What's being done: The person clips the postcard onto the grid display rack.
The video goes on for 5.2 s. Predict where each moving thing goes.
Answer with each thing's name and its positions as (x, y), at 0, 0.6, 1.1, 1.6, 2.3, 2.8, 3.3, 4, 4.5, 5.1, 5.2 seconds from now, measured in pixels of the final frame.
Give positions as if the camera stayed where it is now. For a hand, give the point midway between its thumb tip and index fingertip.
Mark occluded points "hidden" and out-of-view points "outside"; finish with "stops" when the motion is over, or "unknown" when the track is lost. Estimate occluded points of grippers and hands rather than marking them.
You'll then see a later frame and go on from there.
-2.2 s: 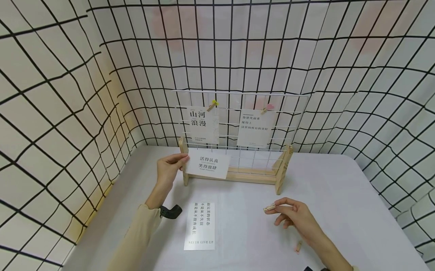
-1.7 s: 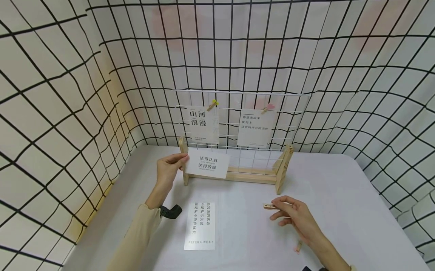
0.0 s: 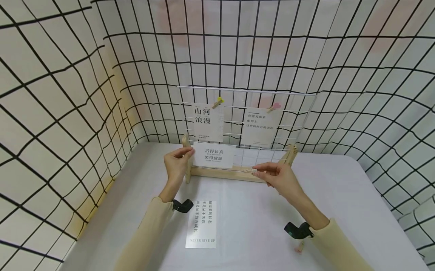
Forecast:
small wooden clothespin with white decoration: (251, 171) (228, 154) (223, 146) (221, 143) (219, 143) (219, 143) (220, 143) (222, 146) (220, 142) stops
right hand: (257, 171) (234, 154) (228, 146) (226, 143) (224, 142) (224, 142) (225, 142) (226, 144) (224, 142) stops

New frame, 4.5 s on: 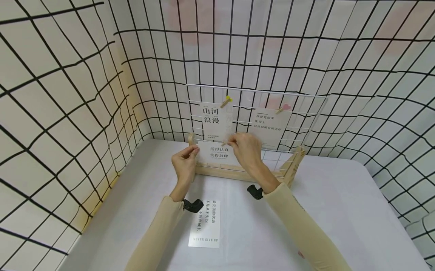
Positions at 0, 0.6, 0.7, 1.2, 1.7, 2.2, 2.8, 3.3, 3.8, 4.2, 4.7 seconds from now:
left hand: (202, 147) (202, 146) (202, 146) (202, 147) (201, 149) (201, 153) (197, 182) (199, 198) (201, 204) stops
right hand: (230, 142) (229, 141) (229, 141) (229, 142) (230, 141) (242, 150) (280, 183) (298, 230) (307, 245) stops

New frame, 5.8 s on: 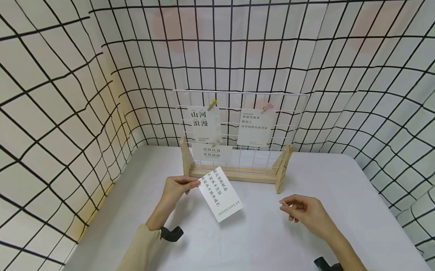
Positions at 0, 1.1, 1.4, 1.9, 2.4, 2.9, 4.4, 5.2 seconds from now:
white NEVER GIVE UP postcard: (220, 194) (247, 167) (252, 168) (253, 163) (255, 161) stops
small wooden clothespin with pink decoration: (283, 202) (279, 177) (278, 175) (278, 171) (277, 162) (270, 153) (269, 149) (263, 149)
left hand: (202, 180) (226, 163) (231, 165) (234, 167) (238, 168) stops
right hand: (283, 205) (283, 180) (283, 177) (284, 173) (283, 166) (276, 154) (275, 151) (270, 150)

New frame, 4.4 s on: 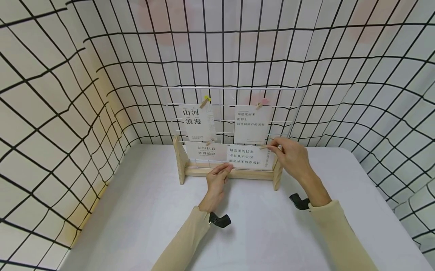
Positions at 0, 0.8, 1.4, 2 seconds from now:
small wooden clothespin with pink decoration: (265, 147) (259, 147) (257, 145) (256, 144)
right hand: (271, 148) (266, 147) (261, 145) (260, 144)

